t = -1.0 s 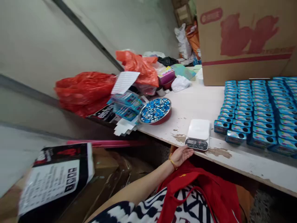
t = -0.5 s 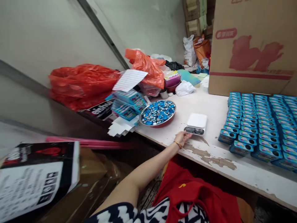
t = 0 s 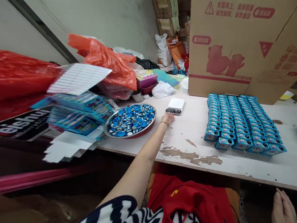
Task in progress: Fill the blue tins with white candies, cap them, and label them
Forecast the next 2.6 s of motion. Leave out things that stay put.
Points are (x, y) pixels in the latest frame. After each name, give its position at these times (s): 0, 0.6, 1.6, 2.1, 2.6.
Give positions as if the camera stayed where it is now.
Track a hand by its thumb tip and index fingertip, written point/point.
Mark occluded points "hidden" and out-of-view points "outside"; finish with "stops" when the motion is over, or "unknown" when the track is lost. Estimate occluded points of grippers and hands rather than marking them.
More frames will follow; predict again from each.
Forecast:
metal bowl of blue lids: (130, 121) (130, 121) (157, 127) (180, 125) (177, 123)
left hand: (171, 111)/(173, 112) (142, 133)/(147, 135) (165, 141)/(164, 138) (179, 141)/(174, 144) (166, 133)/(160, 134)
right hand: (276, 199)/(277, 189) (212, 168)/(210, 162) (207, 153)/(206, 157) (202, 126)/(202, 126) (174, 131)/(177, 115)

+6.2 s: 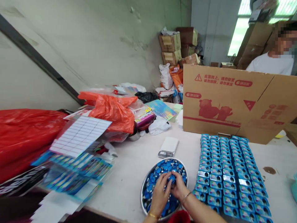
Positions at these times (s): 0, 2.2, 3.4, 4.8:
handful of blue lids: (171, 180) hidden (213, 187) (215, 154)

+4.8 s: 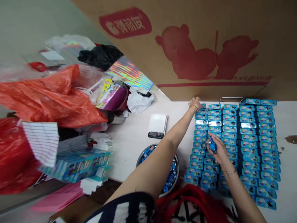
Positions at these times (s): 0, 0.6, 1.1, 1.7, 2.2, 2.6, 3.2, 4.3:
handful of blue lids: (212, 146) (211, 167) (214, 206) (214, 208) (210, 211) (212, 212) (210, 208) (216, 153)
left hand: (206, 106)/(200, 102) (204, 161)/(203, 157) (208, 194)/(207, 187) (207, 201)/(206, 191) (208, 202)/(206, 193) (208, 204)/(207, 196) (209, 201)/(206, 192) (203, 115)/(199, 113)
right hand: (213, 137)/(209, 133) (212, 157)/(208, 149) (215, 195)/(209, 180) (213, 198)/(206, 185) (213, 200)/(206, 186) (211, 200)/(205, 186) (209, 196)/(203, 184) (219, 141)/(211, 140)

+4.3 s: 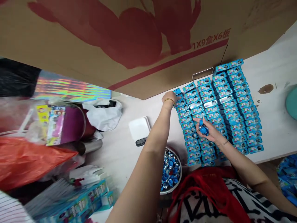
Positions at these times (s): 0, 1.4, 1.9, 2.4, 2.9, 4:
handful of blue lids: (203, 129) (200, 123) (198, 125) (199, 124) (200, 129) (200, 134)
left hand: (181, 98)/(176, 98) (193, 112)/(193, 109) (189, 113)/(188, 115) (187, 107)/(181, 108) (199, 127)/(197, 126) (198, 130)/(198, 129)
right hand: (202, 118)/(194, 120) (197, 116)/(198, 116) (195, 118)/(197, 119) (197, 115)/(197, 120) (198, 119)/(200, 123) (199, 123)/(199, 126)

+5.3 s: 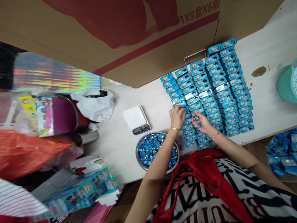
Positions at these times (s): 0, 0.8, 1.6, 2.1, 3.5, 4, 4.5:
handful of blue lids: (198, 121) (199, 123) (196, 130) (200, 129) (200, 132) (199, 132) (197, 136)
left hand: (186, 111)/(186, 111) (185, 108)/(172, 96) (193, 124)/(194, 125) (188, 114)/(185, 115) (188, 120)/(187, 120) (195, 123)/(193, 122) (190, 130)/(192, 128)
right hand: (195, 110)/(194, 116) (197, 113)/(193, 118) (195, 121)/(193, 129) (198, 120)/(194, 125) (196, 126)/(194, 124) (197, 127)/(199, 128) (195, 128)/(196, 130)

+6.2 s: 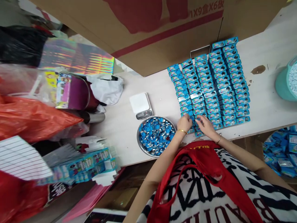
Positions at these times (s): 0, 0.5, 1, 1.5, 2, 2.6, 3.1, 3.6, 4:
handful of blue lids: hidden hidden hidden (155, 130) (156, 133) (206, 148) (218, 138) (214, 134) (213, 137)
left hand: (190, 120)/(191, 120) (193, 116)/(187, 117) (152, 139)/(149, 136) (156, 147)/(156, 144) unknown
right hand: (197, 120)/(195, 118) (196, 124)/(193, 118) (165, 144)/(157, 130) (156, 136)/(154, 133) (147, 135)/(153, 136) (192, 143)/(197, 146) (212, 129)/(210, 133) (208, 121)/(208, 132) (205, 127)/(207, 135)

